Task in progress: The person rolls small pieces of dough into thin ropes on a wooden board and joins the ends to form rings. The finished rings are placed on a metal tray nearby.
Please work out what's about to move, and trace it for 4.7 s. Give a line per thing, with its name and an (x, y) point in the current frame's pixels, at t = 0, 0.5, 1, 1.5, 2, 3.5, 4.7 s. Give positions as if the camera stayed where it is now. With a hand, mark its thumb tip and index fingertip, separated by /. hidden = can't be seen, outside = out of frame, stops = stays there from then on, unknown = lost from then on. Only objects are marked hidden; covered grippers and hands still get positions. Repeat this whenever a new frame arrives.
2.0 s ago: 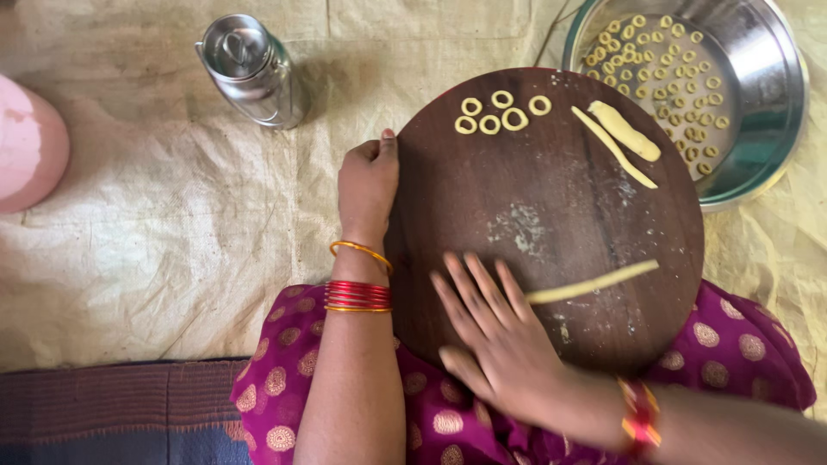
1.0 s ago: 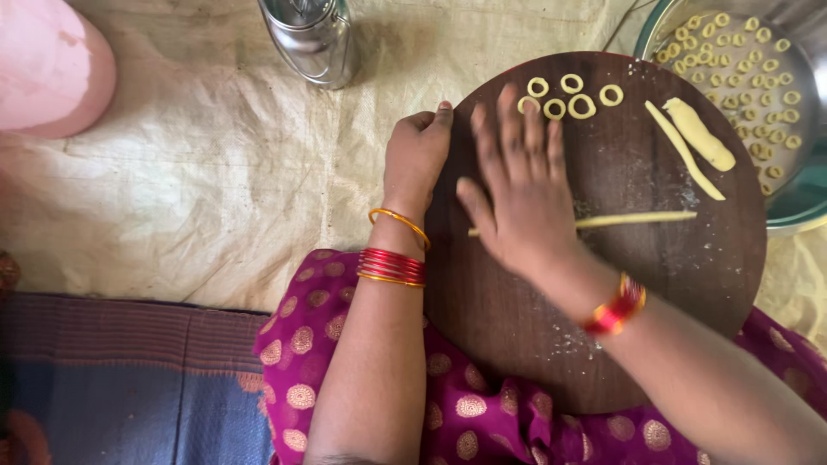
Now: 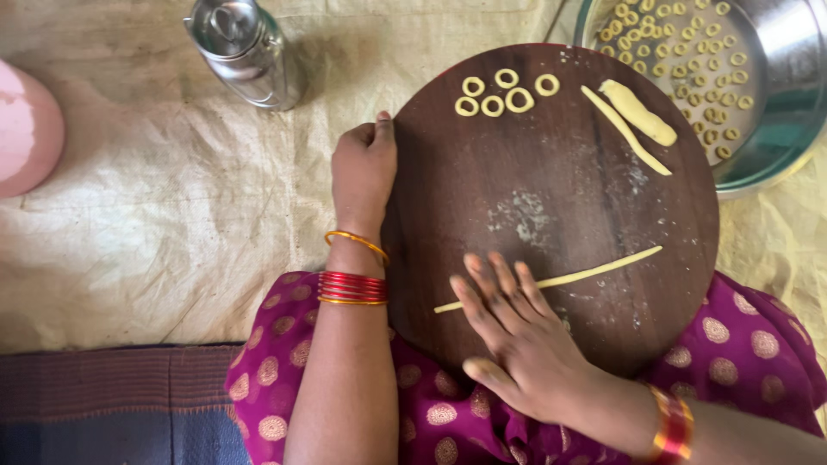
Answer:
thin yellow dough rope: (549, 282) (536, 204) (540, 235) (564, 287) (539, 218) (552, 248) (566, 280)
right hand: (473, 366)/(472, 273) (470, 155)/(493, 77) (488, 224)/(498, 148) (587, 338)/(594, 242) (530, 179)/(546, 101) (570, 219)/(561, 148) (578, 277)/(559, 202)

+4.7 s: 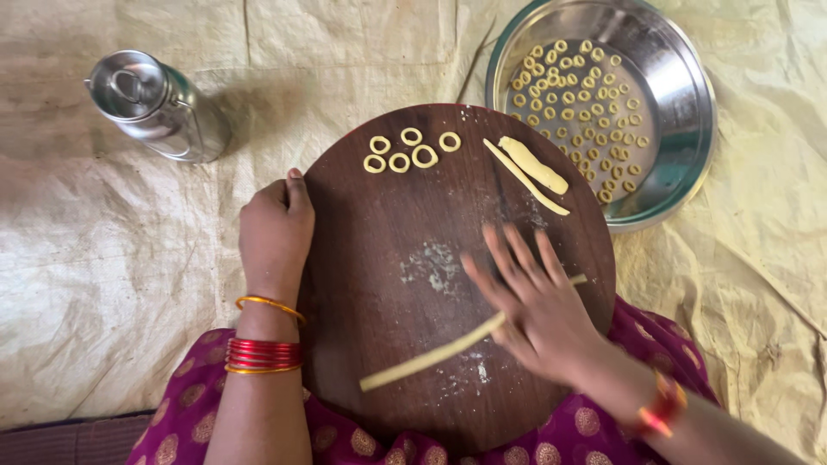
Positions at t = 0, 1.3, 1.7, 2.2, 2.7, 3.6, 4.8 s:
thin yellow dough rope: (478, 333) (466, 345) (441, 267) (446, 280) (456, 321) (439, 281) (440, 329)
left hand: (295, 172)/(300, 202) (297, 170)/(306, 198) (298, 171)/(308, 199) (299, 169)/(308, 197) (300, 170)/(310, 200) (307, 171)/(318, 202) (313, 169)/(323, 199)
right hand: (489, 329)/(469, 254) (482, 398)/(481, 308) (393, 224)/(401, 157) (397, 248)/(410, 177) (421, 355)/(424, 275) (346, 261)/(361, 187) (331, 399)/(330, 314)

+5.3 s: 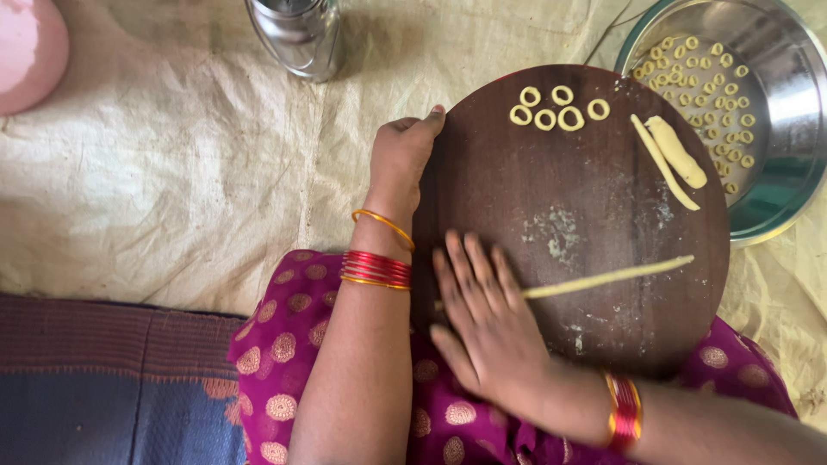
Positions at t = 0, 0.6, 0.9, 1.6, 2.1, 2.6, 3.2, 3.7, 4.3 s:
thin yellow dough rope: (566, 287) (564, 285) (557, 234) (564, 262) (588, 292) (591, 260) (564, 222) (557, 229) (563, 229)
left hand: (440, 109)/(434, 140) (437, 111)/(433, 131) (429, 110)/(433, 123) (433, 108)/(428, 146) (433, 108)/(428, 143) (433, 104)/(424, 147) (436, 107)/(420, 144) stops
right hand: (433, 326)/(445, 251) (426, 323)/(435, 246) (408, 197)/(448, 112) (464, 285)/(488, 203) (487, 356)/(511, 261) (491, 282)/(532, 198) (543, 172)/(570, 106) (547, 185)/(572, 120) (572, 192)/(587, 128)

